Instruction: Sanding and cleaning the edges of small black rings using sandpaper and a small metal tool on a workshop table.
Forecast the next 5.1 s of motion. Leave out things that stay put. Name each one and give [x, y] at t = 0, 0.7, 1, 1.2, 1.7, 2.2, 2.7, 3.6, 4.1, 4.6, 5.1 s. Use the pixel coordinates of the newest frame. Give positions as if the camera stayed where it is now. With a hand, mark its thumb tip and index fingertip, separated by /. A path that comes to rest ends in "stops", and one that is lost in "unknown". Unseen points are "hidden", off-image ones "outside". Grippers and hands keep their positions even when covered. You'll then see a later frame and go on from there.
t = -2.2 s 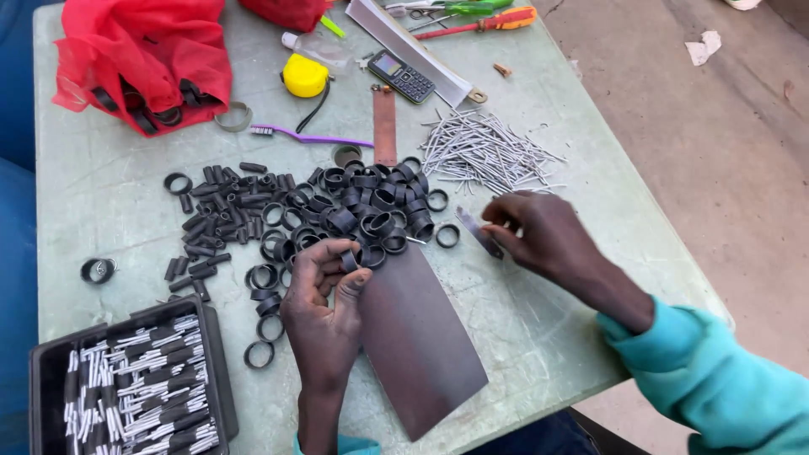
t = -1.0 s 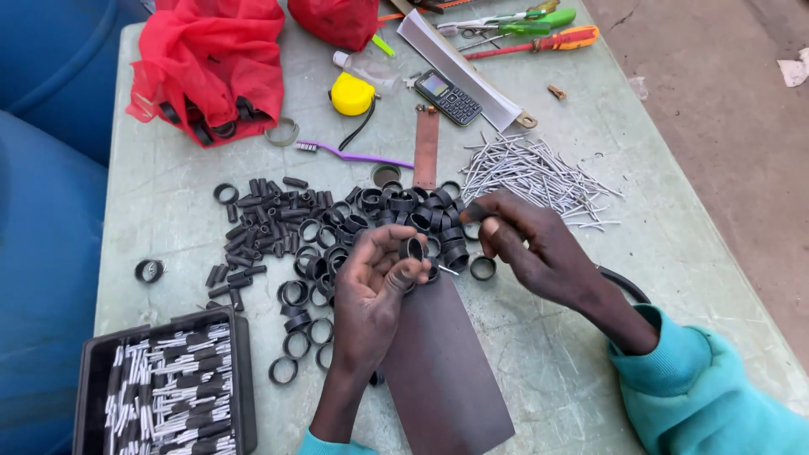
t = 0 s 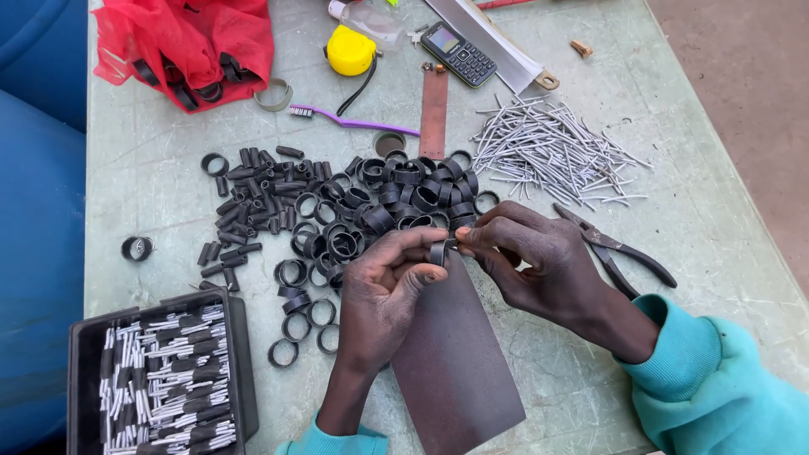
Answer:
small black ring: [437, 253] [451, 272] [391, 236] [385, 233] [390, 244] [459, 320] hidden hidden hidden hidden hidden
thin metal blade: [455, 243] [483, 269] [494, 278] [486, 301] [500, 302] [487, 298] [551, 214] [551, 253] stops
reddish-brown strip: [434, 112] [434, 112] [434, 112] [434, 112] [434, 112] [434, 112] [434, 112] [434, 112] [424, 130] [395, 137] [397, 146]
left hand: [444, 263]/[445, 230] [448, 268]/[462, 256] [394, 244]/[384, 210] [393, 244]/[381, 211] [399, 251]/[386, 215] [445, 341]/[459, 316] [462, 346]/[467, 314] [459, 343]/[465, 323] [462, 330]/[463, 326] [455, 331]/[461, 317] [457, 335]/[462, 320]
right hand: [469, 246]/[464, 244] [468, 281]/[474, 282] [475, 297]/[485, 289] [469, 321]/[483, 322] [485, 324]/[503, 317] [471, 315]/[509, 319] [531, 228]/[570, 252] [488, 146]/[487, 148] [438, 116]/[415, 109] [422, 125]/[405, 117] [421, 150]/[413, 134]

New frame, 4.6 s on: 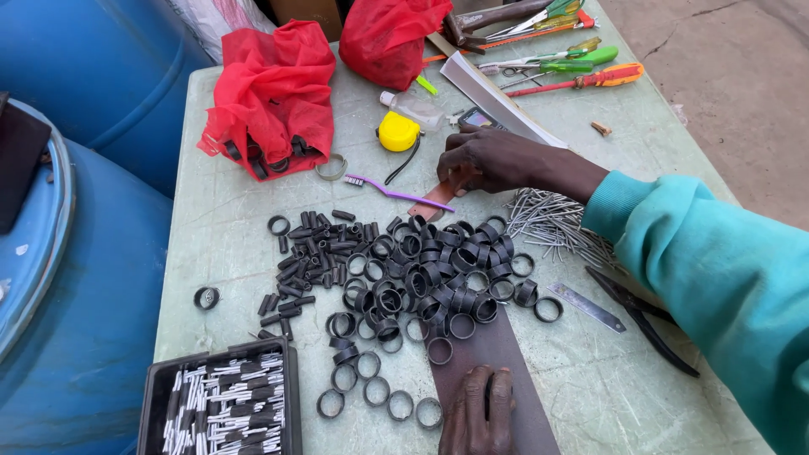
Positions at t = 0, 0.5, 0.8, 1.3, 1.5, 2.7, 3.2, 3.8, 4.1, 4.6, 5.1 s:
left hand: [499, 382]/[504, 369] [503, 384]/[506, 371] [508, 389]/[507, 371] [499, 390]/[503, 371] [506, 390]/[493, 370] [506, 392]/[501, 377] [507, 391]/[499, 375] [507, 391]/[500, 375] [512, 392]/[502, 375] [512, 392]/[486, 361] [510, 396]/[468, 344]
right hand: [460, 189]/[446, 182] [461, 211]/[453, 197] [457, 210]/[451, 199] [468, 201]/[463, 187] [541, 273]/[527, 251] [451, 283]/[430, 240] [484, 318]/[461, 270] [468, 302]/[460, 286] [445, 334]/[452, 317] [512, 354]/[511, 349] [512, 367]/[507, 359]

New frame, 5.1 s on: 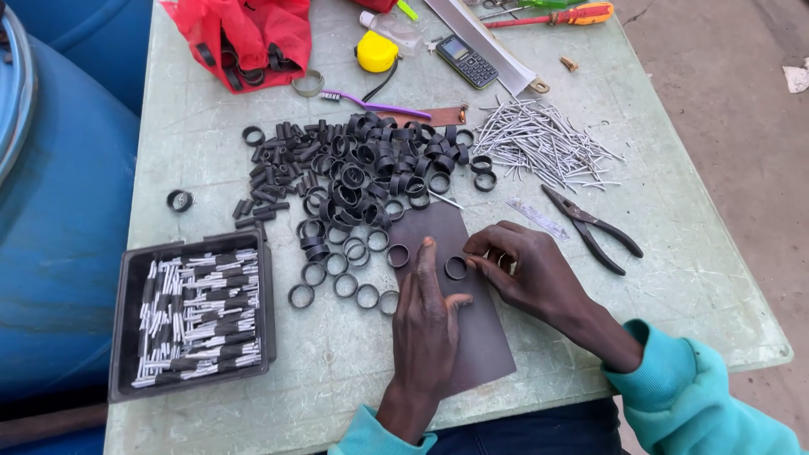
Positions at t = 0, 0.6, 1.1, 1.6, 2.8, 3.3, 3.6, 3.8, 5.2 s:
small black ring: [456, 268] [476, 294] [474, 296] [467, 246] [481, 283] hidden hidden hidden [465, 270]
left hand: [466, 294]/[431, 241] [485, 331]/[434, 252] stops
right hand: [469, 264]/[465, 257] [472, 304]/[465, 283] [480, 304]/[462, 288] [492, 258]/[454, 227] [487, 296]/[479, 284] [460, 232]/[460, 221] [491, 326]/[481, 308] [472, 252]/[459, 243] [464, 282]/[456, 254]

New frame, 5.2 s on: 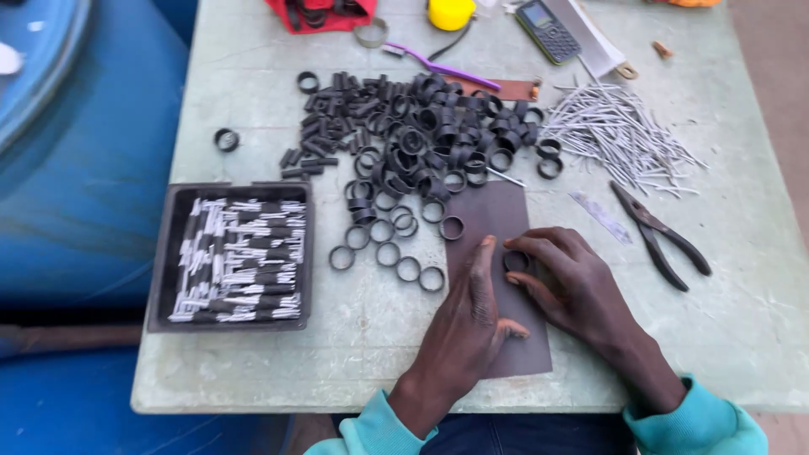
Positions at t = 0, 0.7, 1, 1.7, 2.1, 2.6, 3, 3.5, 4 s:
black tray of pins and sleeves: [235, 258] [235, 258] [230, 260] [205, 261] [210, 263] [196, 283] [217, 254] [234, 237] [234, 237]
left hand: [527, 326]/[489, 241] [240, 369]/[208, 345] [189, 343]/[222, 331] [197, 321]/[207, 338] [207, 333]/[217, 348] [198, 359]/[207, 369] [200, 343]/[194, 354] [267, 351]/[290, 358] [427, 321]/[410, 293]

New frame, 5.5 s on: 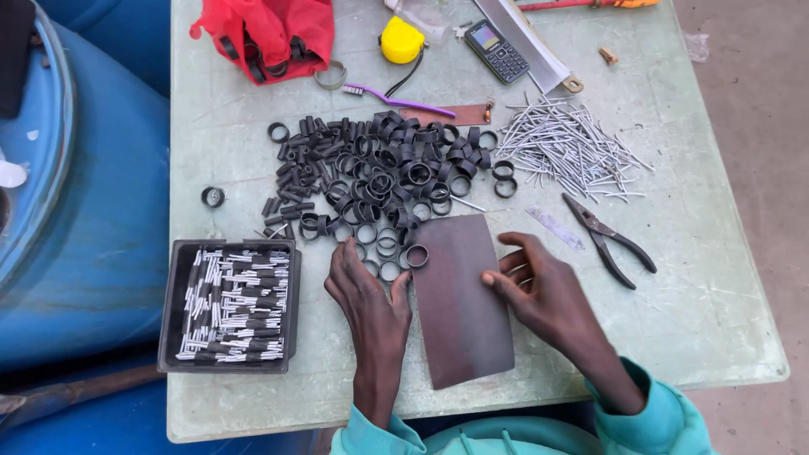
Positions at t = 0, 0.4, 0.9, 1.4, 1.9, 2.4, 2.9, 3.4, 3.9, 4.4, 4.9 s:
dark sandpaper sheet: [461, 301] [496, 307] [466, 296] [465, 304] [465, 304] [465, 304] [465, 304] [465, 304] [465, 304] [465, 304] [468, 288]
black needle-nose pliers: [600, 234] [600, 234] [600, 234] [603, 230] [604, 244] [670, 264] [675, 268] [713, 292] [688, 283] [644, 293] [516, 250]
short silver wire pin: hidden hidden hidden hidden hidden hidden hidden hidden [524, 97] [423, 242] [396, 301]
left hand: [409, 273]/[351, 238] [408, 291]/[350, 254] [416, 284]/[380, 244] [404, 292]/[362, 255] [282, 224]/[259, 198] [340, 168]/[340, 166] [468, 165]/[528, 125] [510, 131]/[529, 124] [523, 105]/[533, 97] [428, 255]/[433, 251] [398, 312]/[405, 306]
right hand: [486, 279]/[500, 239] [518, 282]/[520, 248] [480, 274]/[485, 238] [609, 259]/[630, 211] [598, 262]/[600, 235] [659, 279]/[631, 259] [673, 281]/[636, 259] [712, 304]/[675, 272] [690, 293]/[654, 262] [623, 298]/[611, 322] [480, 290]/[507, 290]

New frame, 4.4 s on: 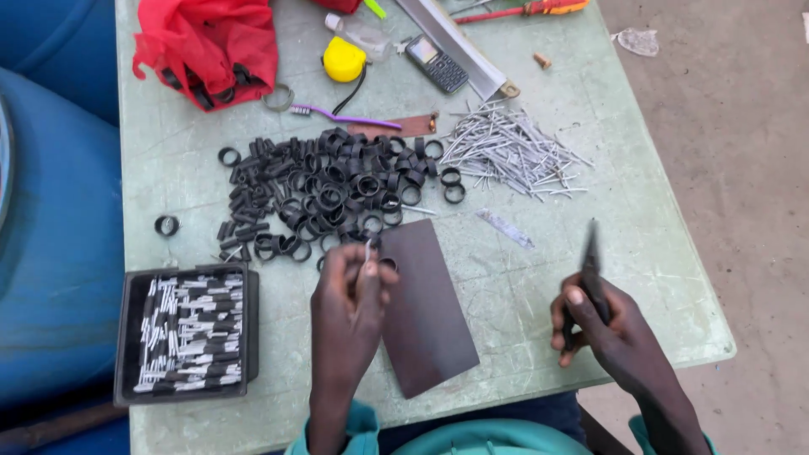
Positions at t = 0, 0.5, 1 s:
dark sandpaper sheet: [423, 308] [422, 293] [446, 271]
black needle-nose pliers: [589, 283] [462, 253] [485, 235]
short silver wire pin: [368, 252] [351, 312] [361, 313]
left hand: [373, 264]/[380, 259] [353, 323]/[360, 315] [361, 323]/[370, 316]
right hand: [566, 290]/[560, 314] [432, 294]/[455, 292] [456, 280]/[486, 273]

